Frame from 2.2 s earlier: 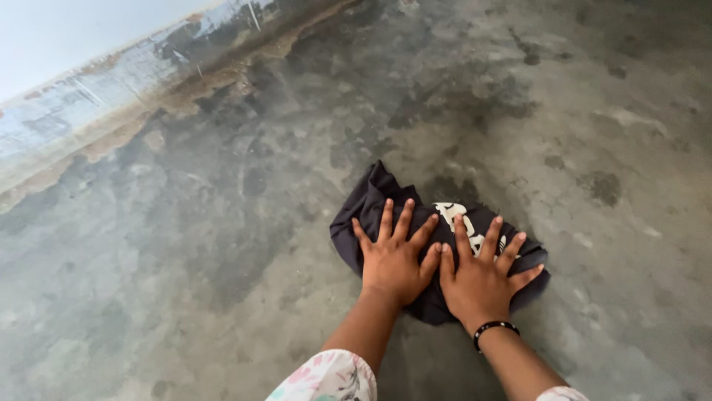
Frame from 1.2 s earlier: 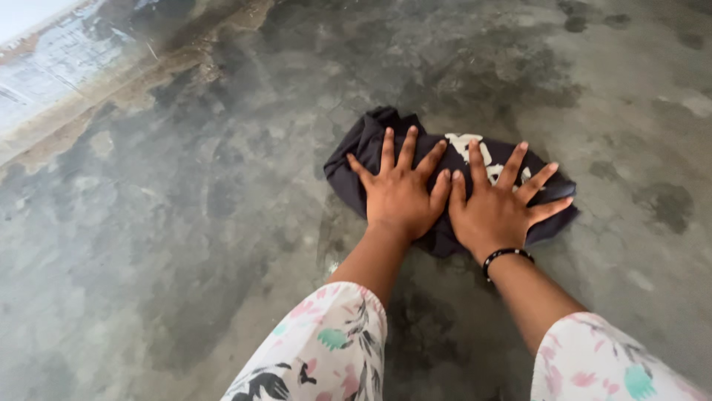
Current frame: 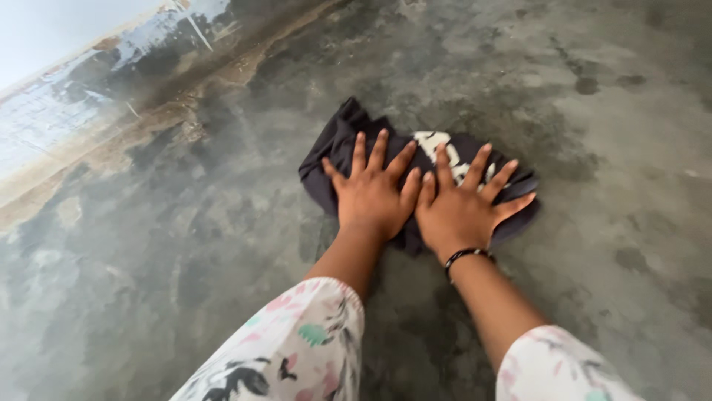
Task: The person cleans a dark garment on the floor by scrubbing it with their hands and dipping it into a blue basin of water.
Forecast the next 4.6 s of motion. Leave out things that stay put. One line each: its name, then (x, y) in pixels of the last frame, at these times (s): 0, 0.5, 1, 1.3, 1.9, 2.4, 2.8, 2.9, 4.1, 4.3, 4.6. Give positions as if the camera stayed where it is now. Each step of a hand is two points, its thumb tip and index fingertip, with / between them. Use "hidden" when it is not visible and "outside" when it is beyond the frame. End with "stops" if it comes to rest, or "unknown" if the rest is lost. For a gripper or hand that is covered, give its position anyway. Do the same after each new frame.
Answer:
dark garment with white print: (418, 180) (343, 336) (334, 385) (336, 372) (351, 242) (354, 142) (350, 137) (341, 149) (289, 279) (283, 253) (279, 221)
left hand: (418, 176)/(411, 145) (336, 346)/(333, 294) (324, 395)/(322, 335) (324, 378)/(324, 322) (342, 236)/(339, 198) (349, 132)/(345, 107) (344, 125)/(339, 100) (339, 141)/(334, 115) (276, 279)/(277, 235) (267, 250)/(267, 211) (265, 214)/(262, 180)
right hand: (425, 181)/(445, 147) (355, 338)/(371, 292) (349, 377)/(362, 326) (348, 364)/(362, 315) (358, 236)/(376, 197) (358, 133)/(376, 106) (354, 131)/(371, 103) (349, 147)/(365, 116) (302, 262)/(315, 222) (295, 235)/(307, 195) (285, 203)/(299, 168)

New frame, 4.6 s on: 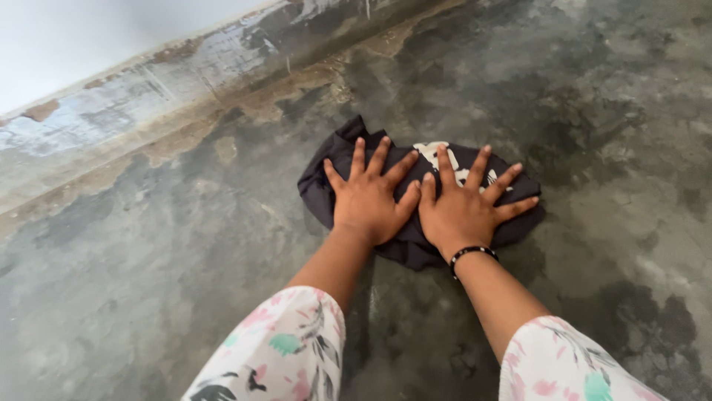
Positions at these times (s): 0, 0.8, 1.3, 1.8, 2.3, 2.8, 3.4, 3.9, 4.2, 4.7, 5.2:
dark garment with white print: (419, 196) (419, 106) (374, 135) (315, 227) (294, 284) (299, 219) (286, 161) (226, 234) (210, 297) (210, 318) (213, 221)
left hand: (417, 187)/(412, 153) (415, 100)/(422, 76) (374, 132)/(380, 103) (315, 224)/(317, 188) (295, 283)/(299, 239) (296, 212)/(306, 178) (283, 154)/(293, 128) (224, 232)/(228, 196) (213, 294)/(212, 251) (213, 313)/(211, 265) (206, 212)/(206, 180)
right hand: (427, 180)/(444, 149) (426, 94)/(446, 68) (381, 128)/(401, 99) (325, 220)/(338, 179) (310, 277)/(324, 237) (308, 210)/(327, 173) (294, 151)/(312, 119) (235, 229)/(250, 189) (221, 288)/(229, 244) (225, 306)/(227, 260) (221, 211)/(232, 173)

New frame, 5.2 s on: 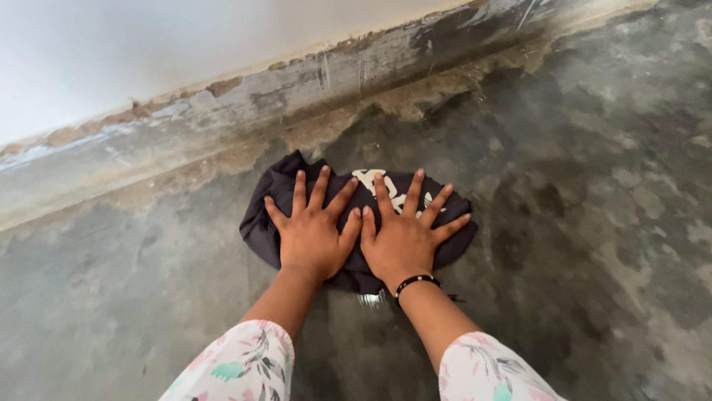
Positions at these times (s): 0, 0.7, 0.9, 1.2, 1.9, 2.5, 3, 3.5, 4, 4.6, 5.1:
dark garment with white print: (358, 224) (353, 178) (348, 199) (337, 270) (332, 310) (324, 219) (323, 172) (255, 224) (198, 323) (198, 303) (192, 224)
left hand: (358, 215)/(354, 181) (350, 171)/(344, 143) (347, 197)/(340, 166) (337, 268)/(327, 227) (325, 310)/(314, 267) (315, 214)/(305, 183) (315, 170)/(318, 143) (244, 226)/(241, 194) (180, 328)/(173, 287) (172, 293)/(168, 260) (170, 213)/(167, 186)
right hand: (366, 214)/(379, 177) (360, 172)/(373, 141) (358, 197)/(369, 164) (348, 263)/(357, 222) (342, 300)/(346, 247) (328, 210)/(337, 170) (326, 167)/(343, 130) (262, 222)/(276, 180) (211, 312)/(216, 258) (204, 281)/(211, 237) (193, 210)/(207, 172)

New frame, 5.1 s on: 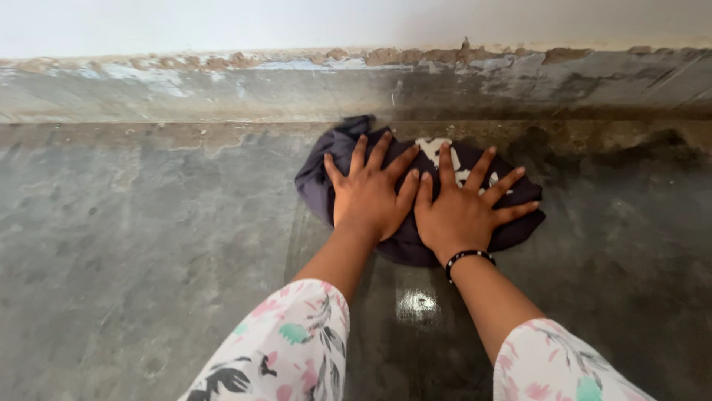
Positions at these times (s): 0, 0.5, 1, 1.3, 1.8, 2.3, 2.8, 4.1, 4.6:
dark garment with white print: (418, 194) (412, 180) (339, 226) (320, 255) (318, 257) (320, 190) (315, 186) (273, 192) (270, 182)
left hand: (416, 177)/(414, 148) (409, 161)/(411, 137) (334, 216)/(336, 180) (315, 248)/(316, 210) (312, 252)/(312, 215) (312, 179)/(308, 150) (308, 177)/(303, 149) (261, 183)/(254, 153) (260, 176)/(256, 145)
right hand: (423, 180)/(448, 146) (419, 163)/(445, 135) (346, 219)/(367, 181) (328, 255)/(347, 213) (325, 260)/(345, 217) (325, 190)/(338, 151) (322, 188)/(332, 150) (280, 176)/(286, 147) (274, 169)/(284, 141)

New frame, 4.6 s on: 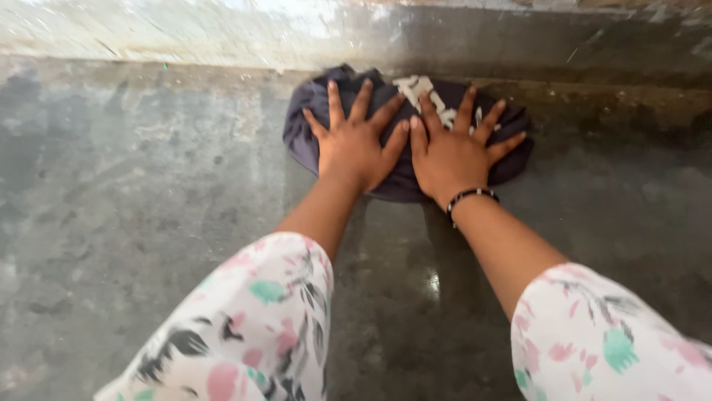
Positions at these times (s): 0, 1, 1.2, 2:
dark garment with white print: (407, 136) (380, 214) (380, 193) (363, 141)
left hand: (407, 127)/(398, 93) (364, 208)/(363, 172) (364, 180)/(363, 147) (351, 127)/(357, 99)
right hand: (416, 122)/(424, 92) (378, 202)/(397, 161) (378, 176)/(395, 137) (364, 124)/(387, 91)

